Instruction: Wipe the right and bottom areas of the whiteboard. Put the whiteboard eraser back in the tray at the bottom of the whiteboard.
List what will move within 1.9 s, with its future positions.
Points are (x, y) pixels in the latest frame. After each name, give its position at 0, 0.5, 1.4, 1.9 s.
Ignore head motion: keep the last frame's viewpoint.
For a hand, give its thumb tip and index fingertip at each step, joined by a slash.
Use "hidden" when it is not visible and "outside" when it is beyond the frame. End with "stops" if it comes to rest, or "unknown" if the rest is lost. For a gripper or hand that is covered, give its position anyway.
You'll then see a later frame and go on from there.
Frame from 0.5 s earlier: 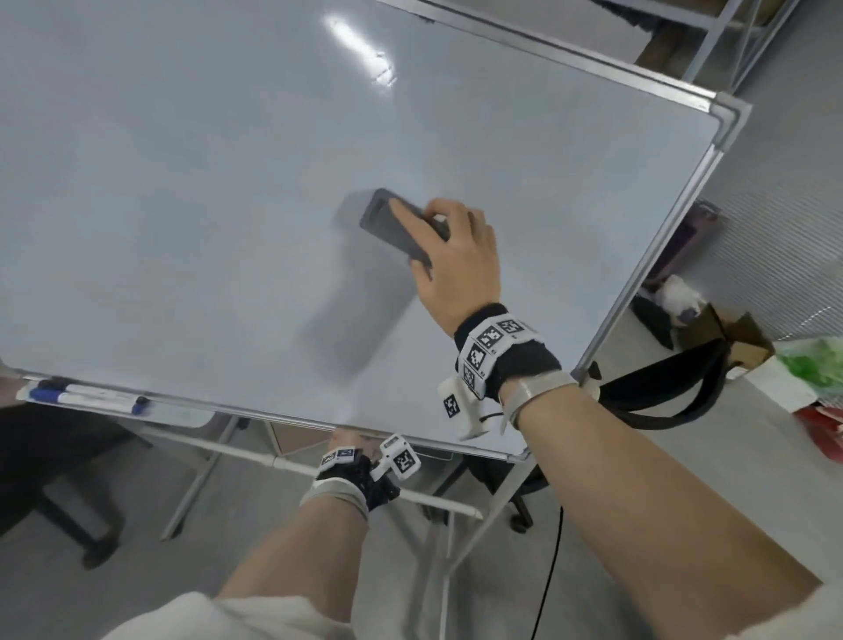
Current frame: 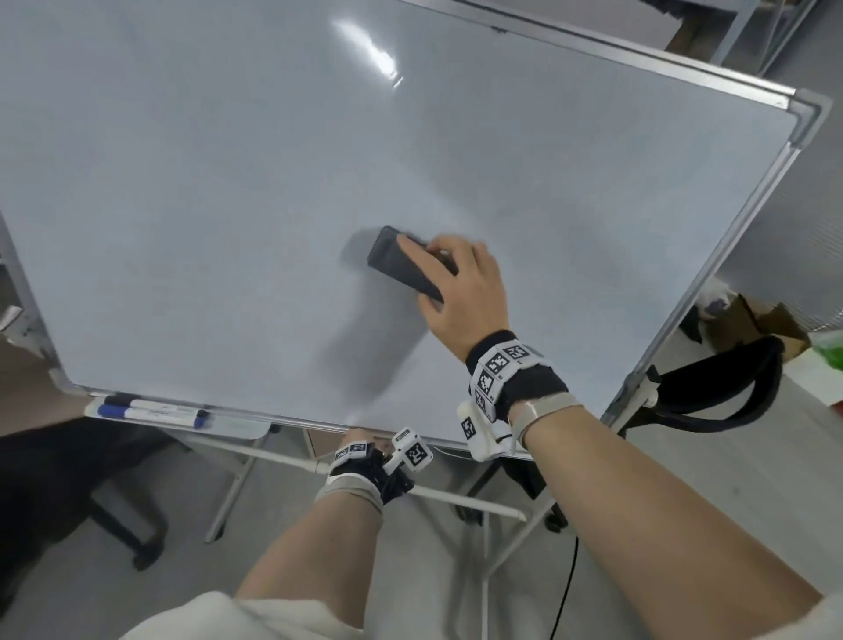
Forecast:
dark gray whiteboard eraser: (411, 263) (337, 259) (255, 370) (235, 418)
left hand: (399, 446)/(390, 457) (308, 403)/(337, 419) (218, 438)/(222, 434) (199, 434)/(195, 427)
right hand: (431, 294)/(415, 237) (353, 291)/(339, 236) (277, 397)/(248, 353) (256, 430)/(240, 395)

